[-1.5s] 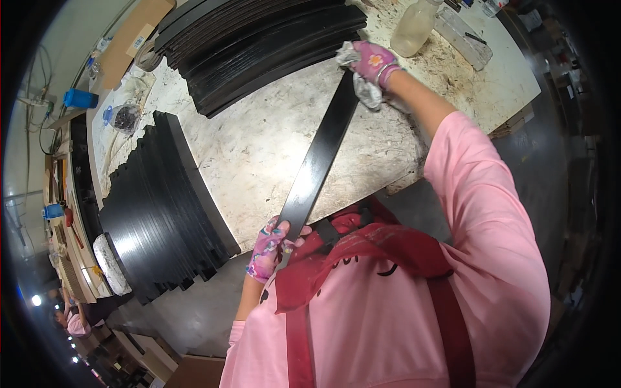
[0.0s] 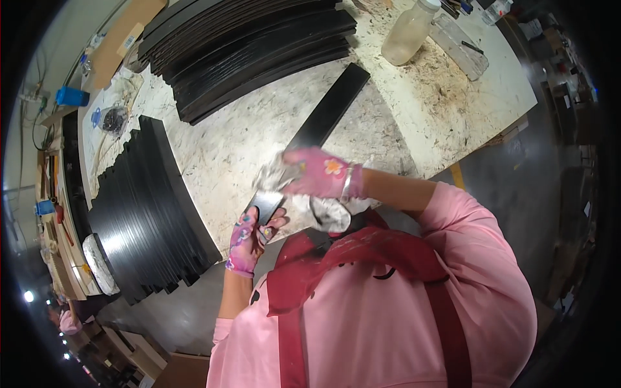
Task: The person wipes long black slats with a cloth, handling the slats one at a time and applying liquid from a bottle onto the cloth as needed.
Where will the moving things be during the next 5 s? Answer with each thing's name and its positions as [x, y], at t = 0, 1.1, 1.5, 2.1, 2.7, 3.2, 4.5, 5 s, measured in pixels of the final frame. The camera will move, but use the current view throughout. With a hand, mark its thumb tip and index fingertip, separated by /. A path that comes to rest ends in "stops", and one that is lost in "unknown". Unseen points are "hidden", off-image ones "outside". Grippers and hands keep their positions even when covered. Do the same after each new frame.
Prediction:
stained white cloth: [303, 192] [369, 94] [373, 103] [382, 100] [377, 80] [408, 117] [391, 110] [308, 164]
long black slat: [312, 136] [308, 135] [312, 132] [215, 219] hidden hidden hidden hidden
long black slat: hidden hidden hidden hidden hidden [310, 133] [323, 144] [329, 139]
left hand: [250, 205]/[268, 204] [343, 89]/[337, 88] [330, 111]/[311, 101] [222, 214]/[197, 208] [195, 120]/[176, 88] [249, 198]/[228, 172] [278, 188]/[249, 151] [275, 186]/[245, 152]
right hand: [286, 193]/[285, 169] [362, 89]/[374, 79] [362, 90]/[372, 73] [372, 87]/[374, 75] [362, 52]/[359, 36] [393, 103]/[385, 86] [387, 107]/[388, 91] [295, 183]/[286, 160]

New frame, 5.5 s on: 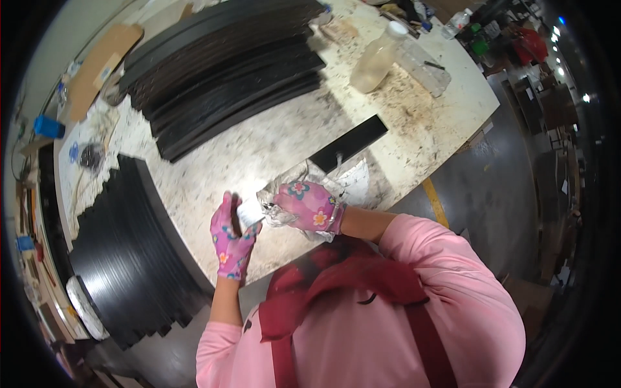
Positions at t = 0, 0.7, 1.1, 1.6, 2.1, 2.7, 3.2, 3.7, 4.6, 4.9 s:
stained white cloth: [312, 184] [434, 62] [394, 46] [430, 129] [407, 135] [410, 138] [433, 136] [358, 138] [364, 149] [297, 183]
translucent bottle with white cap: [376, 60] [376, 60] [364, 58] [399, 88] [383, 60] [378, 69] [369, 53] [376, 62] stops
long black slat: [316, 166] [371, 146] [371, 146] [371, 146] [371, 146] [371, 146] [371, 146] [336, 156] [300, 185] [300, 180]
left hand: [258, 223]/[229, 193] [356, 97]/[341, 57] [383, 85]/[374, 52] [373, 90]/[389, 60] [368, 51]/[393, 42] [369, 63]/[384, 58] [383, 71]/[357, 44] [306, 192]/[297, 156] [252, 228]/[229, 193] [253, 226]/[231, 192]
right hand: [299, 198]/[292, 182] [436, 52]/[435, 31] [391, 66]/[394, 31] [442, 115]/[437, 100] [432, 114]/[426, 104] [433, 121]/[425, 115] [457, 127]/[444, 117] [348, 156]/[340, 136] [353, 136]/[358, 116] [283, 185]/[279, 170]

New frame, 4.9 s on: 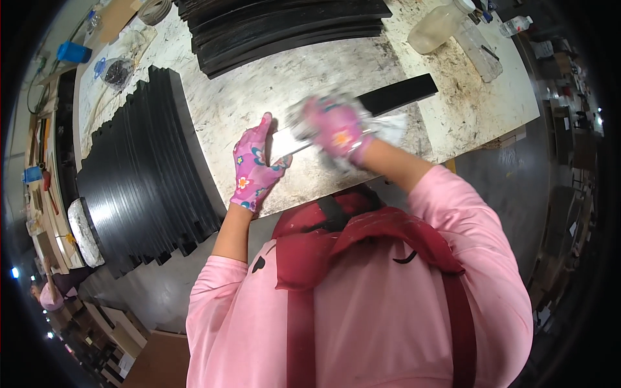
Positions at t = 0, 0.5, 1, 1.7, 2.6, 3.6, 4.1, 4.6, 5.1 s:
stained white cloth: [340, 121] [381, 112] [427, 101] [316, 144] [359, 121] [372, 114] [338, 140] [363, 130] [391, 109]
long black slat: [355, 109] [340, 114] [342, 116] [332, 121] [323, 131] [330, 126] [339, 118] [338, 122] [348, 117]
left hand: [286, 155]/[271, 114] [287, 155]/[278, 127] [278, 141]/[294, 146] [273, 160]/[291, 164] [289, 176]/[274, 153] [291, 179]/[274, 158] stops
right hand: [325, 120]/[324, 104] [377, 106]/[385, 85] [423, 85]/[425, 72] [314, 137]/[309, 115] [337, 103]/[342, 97] [356, 95]/[357, 84] [327, 147]/[326, 129] [343, 115]/[344, 112] [369, 104]/[366, 101]

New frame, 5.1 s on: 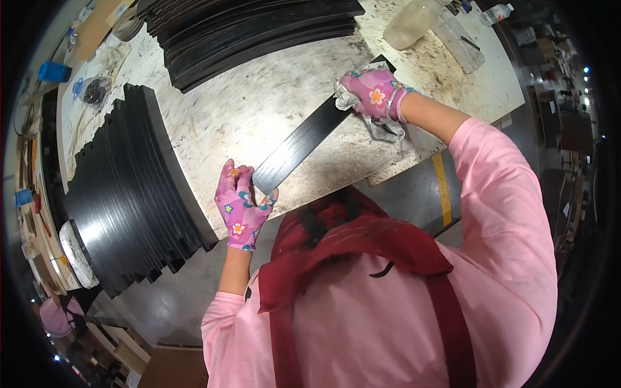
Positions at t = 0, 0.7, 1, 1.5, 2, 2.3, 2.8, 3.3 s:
stained white cloth: [367, 109] [387, 98] [400, 84] [405, 85] [284, 151] [290, 147] [330, 130] [323, 133]
long black slat: [320, 124] [320, 122] [320, 119] [321, 117] [304, 121] stops
left hand: [268, 191]/[251, 173] [270, 191]/[248, 172] [268, 190]/[246, 172] [269, 188]/[251, 167] [265, 183]/[242, 165] [260, 182]/[241, 163] [245, 176]/[239, 168] [244, 177]/[241, 170]
right hand: [343, 106]/[341, 102] [376, 83]/[373, 72] [387, 67]/[389, 55] [393, 57]/[396, 47] [268, 186]/[251, 179] [281, 179]/[264, 165] [315, 128]/[310, 99] [311, 133]/[302, 105]

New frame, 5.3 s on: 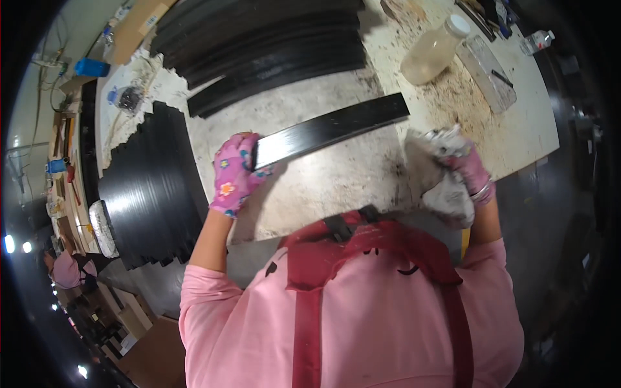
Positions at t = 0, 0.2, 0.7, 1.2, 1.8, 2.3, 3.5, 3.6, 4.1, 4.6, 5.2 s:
stained white cloth: [441, 175] [452, 158] [322, 164] [401, 140] [482, 143] [450, 21] [457, 156] [452, 161] [449, 153] [450, 166] [367, 134]
translucent bottle with white cap: [433, 52] [433, 52] [433, 52] [433, 52] [433, 52] hidden [435, 74] [441, 89] [437, 86] [430, 56] [430, 55]
long black slat: [330, 129] [349, 140] [339, 139] [339, 142] [348, 140] [364, 142] [364, 142] [364, 142] [364, 142] [364, 142] [334, 143]
left hand: [270, 165]/[256, 137] [290, 178]/[271, 138] [269, 187]/[258, 161] [276, 181]/[259, 148] [290, 162]/[280, 124] [402, 69]/[402, 48] [409, 49]/[452, 58] [414, 58]/[454, 68] [411, 78]/[443, 64] [409, 58]/[397, 18] [273, 183]/[247, 146]
right hand: [435, 159]/[431, 140] [449, 143]/[449, 119] [298, 175]/[291, 154] [389, 132]/[390, 110] [502, 119]/[498, 110] [410, 31]/outside [480, 153]/[477, 145] [476, 157]/[475, 145] [478, 149]/[474, 138] [486, 169]/[476, 149] [362, 146]/[365, 118]

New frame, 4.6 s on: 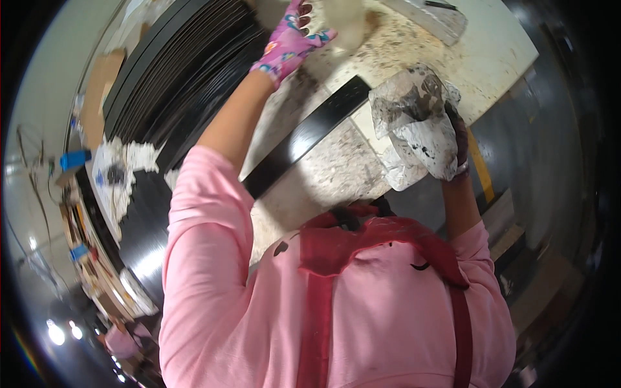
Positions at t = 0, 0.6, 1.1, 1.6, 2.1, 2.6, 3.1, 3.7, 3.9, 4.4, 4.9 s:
stained white cloth: [415, 124] [317, 128] [297, 159] [291, 162] [296, 172] [306, 148] [312, 134] [312, 137] [339, 104] [338, 118] [322, 130]
long black slat: [304, 138] [293, 149] [283, 153] [289, 147] [285, 147] [285, 153] [293, 147] [298, 144] [295, 145] [299, 145] [290, 149]
left hand: [322, 35]/[295, 3] [254, 206]/[218, 183] [254, 206]/[213, 184] [256, 212]/[225, 192] [251, 211]/[218, 191] [250, 211]/[223, 190] [281, 174]/[254, 150] stops
right hand: [458, 111]/[436, 95] [318, 141]/[309, 113] [290, 163]/[273, 141] [289, 141]/[284, 121] [295, 179]/[271, 163] [308, 154]/[283, 135] [305, 136]/[301, 116] [303, 134]/[295, 112] [321, 105]/[328, 94] [326, 113]/[328, 95] [308, 138]/[303, 130]

